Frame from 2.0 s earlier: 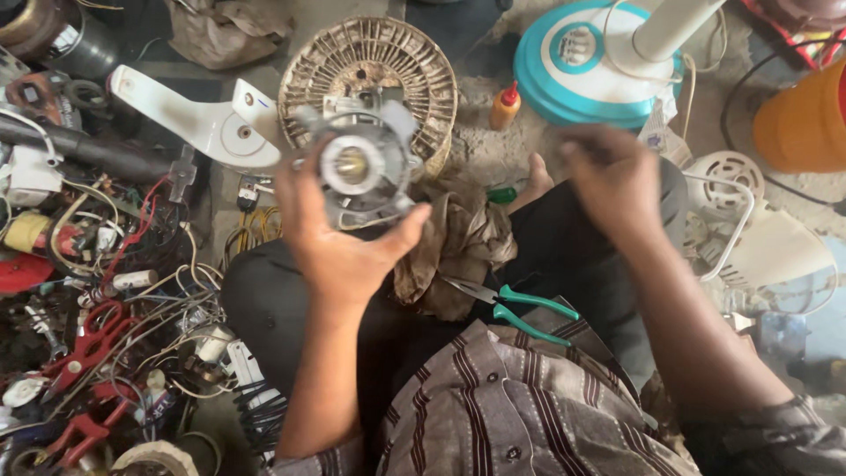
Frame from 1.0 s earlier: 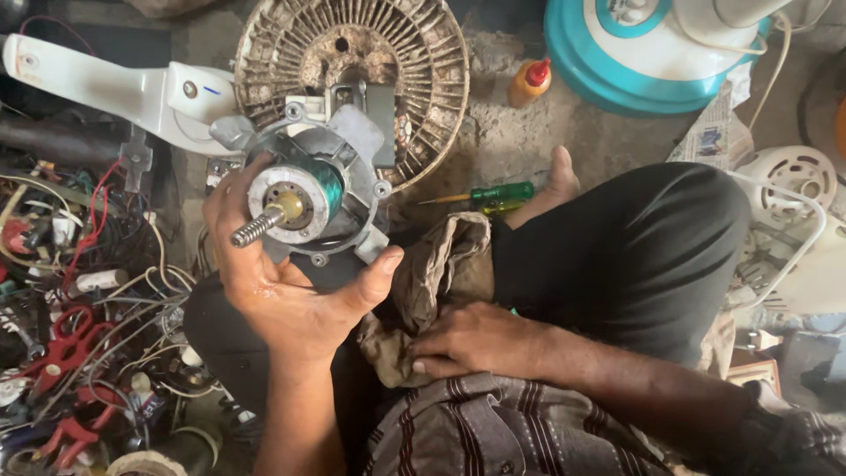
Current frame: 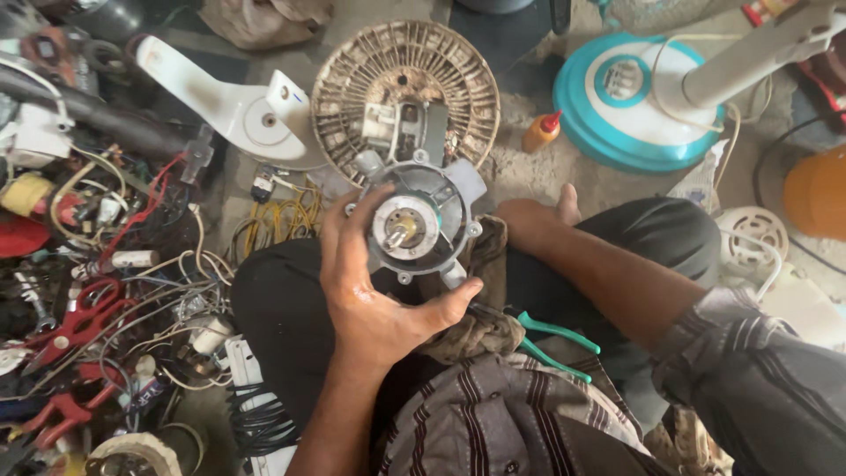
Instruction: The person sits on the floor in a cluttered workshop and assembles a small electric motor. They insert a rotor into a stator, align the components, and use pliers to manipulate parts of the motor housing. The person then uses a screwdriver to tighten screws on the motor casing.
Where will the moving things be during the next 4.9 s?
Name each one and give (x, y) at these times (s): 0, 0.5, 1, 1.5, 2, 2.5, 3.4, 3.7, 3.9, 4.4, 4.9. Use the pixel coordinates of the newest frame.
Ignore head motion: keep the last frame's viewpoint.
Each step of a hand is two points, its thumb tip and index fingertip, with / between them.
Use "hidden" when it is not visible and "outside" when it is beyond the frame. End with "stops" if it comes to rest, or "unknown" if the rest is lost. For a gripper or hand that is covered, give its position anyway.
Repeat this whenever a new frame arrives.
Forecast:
motor rotor with shaft and metal end cover: (412, 222) (462, 233) (482, 230) (478, 230) (481, 235) (484, 226) (474, 232) (476, 234) (476, 236) (474, 238) (479, 243)
left hand: (474, 280)/(382, 189) (507, 280)/(440, 196) (518, 289)/(463, 200) (518, 290)/(461, 196) (521, 293)/(465, 199) (514, 288)/(457, 196) (502, 293)/(449, 204) (505, 297)/(452, 204) (507, 300)/(455, 205) (497, 300)/(456, 209) (504, 303)/(463, 208)
right hand: (495, 215)/(496, 224) (566, 176)/(571, 159) (531, 235)/(530, 203) (509, 239)/(501, 213) (518, 242)/(515, 210) (532, 235)/(539, 209) (543, 205)/(530, 188) (529, 231)/(517, 203) (510, 242)/(503, 212) (513, 250)/(504, 226) (516, 255)/(505, 236)

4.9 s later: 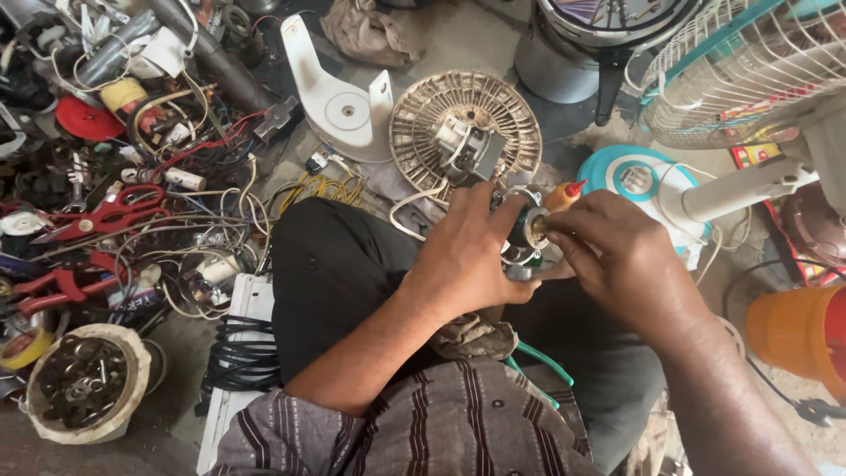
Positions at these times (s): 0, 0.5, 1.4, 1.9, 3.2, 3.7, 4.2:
motor rotor with shaft and metal end cover: (525, 231) (531, 234) (592, 213) (593, 224) (623, 203) (538, 208) (509, 212)
motor stator with rear housing and white cable: (471, 149) (471, 149) (471, 149) (471, 149) (492, 184) (477, 215) (465, 217)
left hand: (528, 289)/(522, 198) (535, 289)/(528, 203) (569, 218)/(566, 188) (628, 270)/(588, 185) (499, 229)/(495, 148) (490, 265)/(486, 180) (479, 267)/(477, 186)
right hand: (557, 241)/(554, 223) (551, 239)/(554, 222) (660, 279)/(563, 228) (645, 228)/(585, 206) (668, 211)/(648, 178) (536, 236)/(559, 164) (501, 241)/(528, 173)

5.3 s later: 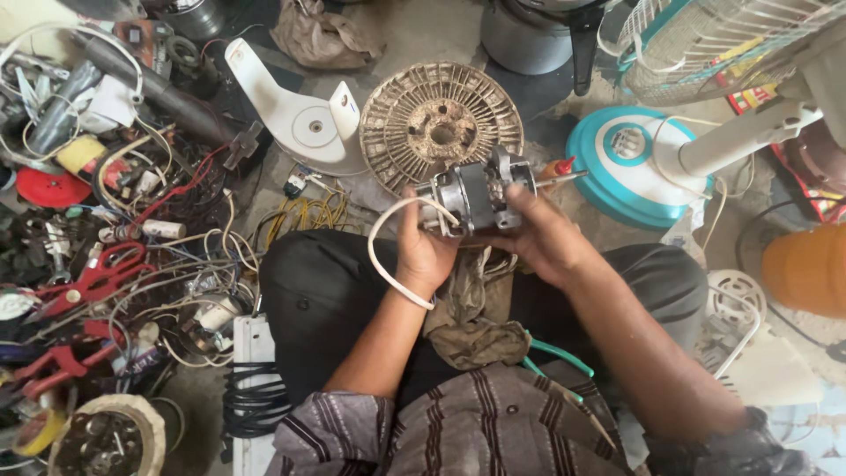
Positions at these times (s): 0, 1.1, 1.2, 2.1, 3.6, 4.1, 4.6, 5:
motor rotor with shaft and metal end cover: (510, 185) (489, 229) (485, 229) (490, 230) (482, 225) (494, 229) (484, 219) (496, 218)
motor stator with rear housing and white cable: (465, 198) (443, 219) (439, 220) (439, 217) (438, 215) (445, 219) (435, 210) (448, 208)
right hand: (516, 190)/(491, 179) (507, 266)/(499, 197) (511, 268)/(497, 192) (534, 253)/(548, 178) (509, 226)/(510, 191) (540, 222)/(524, 239) (511, 260)/(532, 193) (481, 256)/(511, 189)

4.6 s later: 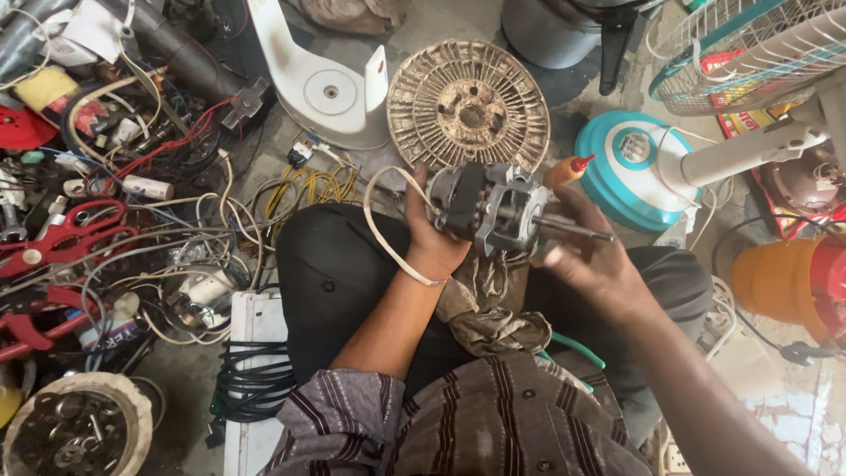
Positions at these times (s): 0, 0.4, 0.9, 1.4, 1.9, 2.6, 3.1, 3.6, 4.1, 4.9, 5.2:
motor rotor with shaft and metal end cover: (513, 214) (524, 214) (518, 213) (515, 216) (513, 214) (509, 210) (513, 209) (510, 205) (507, 198) (506, 211) (503, 210)
left hand: (416, 167)/(466, 164) (424, 168)/(468, 160) (424, 164)/(468, 159) (426, 173)/(473, 168) (464, 197)/(453, 165) (416, 174)/(444, 168) (430, 171)/(464, 167) (432, 177)/(473, 168) (445, 184)/(462, 163) (431, 174)/(475, 163) (430, 177)/(473, 165)
right hand: (547, 258)/(563, 192) (512, 252)/(543, 186) (519, 240)/(538, 208) (510, 254)/(534, 195) (508, 241)/(526, 190) (506, 249)/(530, 176) (589, 208)/(589, 208) (590, 215)/(592, 227) (588, 204)/(591, 211) (496, 270)/(533, 163) (484, 260)/(524, 163)

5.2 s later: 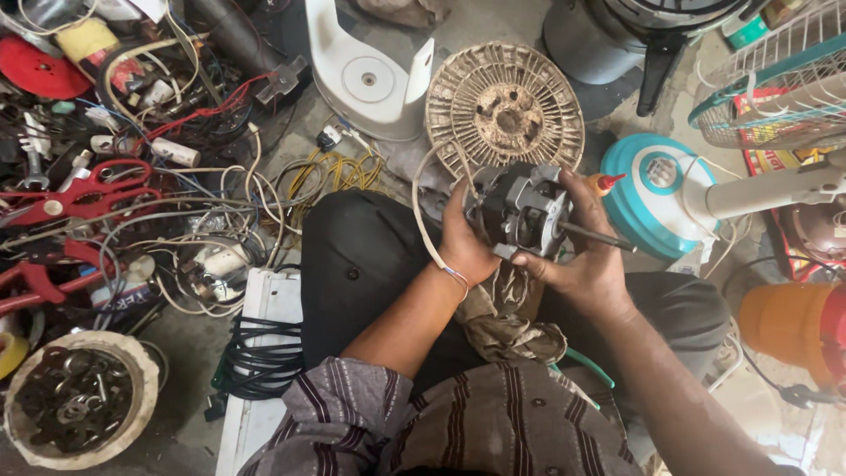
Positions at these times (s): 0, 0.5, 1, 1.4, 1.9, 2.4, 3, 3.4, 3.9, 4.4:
motor rotor with shaft and metal end cover: (539, 218) (539, 218) (537, 202) (548, 195) (550, 204) (547, 203) (522, 188) (506, 169) (500, 159) (510, 165)
motor stator with rear housing and white cable: (500, 205) (499, 202) (498, 195) (508, 185) (510, 187) (508, 186) (482, 176) (463, 163) (460, 157) (471, 161)
green-handled long-nose pliers: (576, 364) (576, 364) (576, 364) (576, 364) (576, 364) (576, 364) (576, 364) (576, 364) (576, 364) (582, 318)
left hand: (467, 177)/(512, 171) (464, 176)/(506, 170) (467, 168)/(516, 160) (460, 159)/(517, 164) (465, 163)/(503, 161) (461, 160)/(492, 154) (435, 155)/(483, 146) (419, 154)/(477, 143) (418, 152)/(462, 141) (422, 160)/(456, 140)
right hand: (517, 265)/(568, 174) (512, 255)/(563, 175) (513, 246)/(570, 156) (629, 218)/(637, 197) (626, 222)/(616, 244) (623, 221)/(608, 231) (641, 213)/(600, 214) (553, 268)/(556, 236) (540, 254)/(543, 252) (557, 383)/(562, 331)

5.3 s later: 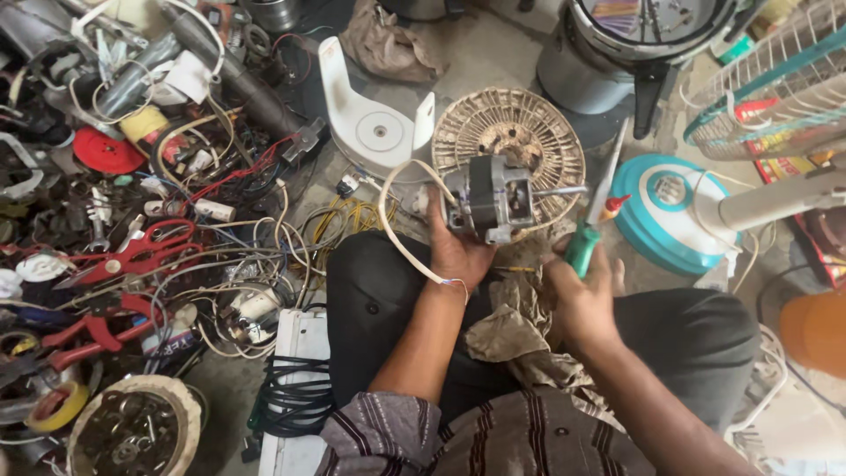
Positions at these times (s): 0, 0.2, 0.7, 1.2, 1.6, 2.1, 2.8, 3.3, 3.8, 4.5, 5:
motor rotor with shaft and metal end cover: (514, 196) (511, 193) (496, 190) (499, 191) (502, 195) (509, 199) (513, 205) (520, 211) (523, 211) (527, 217) (531, 218)
motor stator with rear housing and white cable: (476, 194) (474, 193) (457, 192) (457, 190) (460, 193) (467, 195) (473, 196) (482, 200) (486, 202) (490, 206) (495, 206)
green-handled long-nose pliers: (588, 231) (583, 232) (537, 254) (605, 229) (564, 196) (544, 175) stops
left hand: (427, 189)/(475, 172) (427, 190)/(473, 174) (414, 185)/(475, 166) (418, 189)/(474, 170) (421, 192)/(473, 172) (424, 190)/(473, 173) (429, 183)/(480, 172) (438, 182)/(483, 178) (437, 186)/(474, 177) (444, 189)/(477, 179) (448, 188)/(473, 184)
right hand: (553, 264)/(558, 253) (555, 260)/(555, 255) (522, 280)/(535, 262) (565, 245)/(578, 238) (550, 222)/(578, 203) (586, 197)/(590, 168) (599, 216)/(602, 214) (595, 223)/(599, 215) (594, 221)/(594, 220) (597, 218)/(598, 251) (598, 226)/(598, 248)

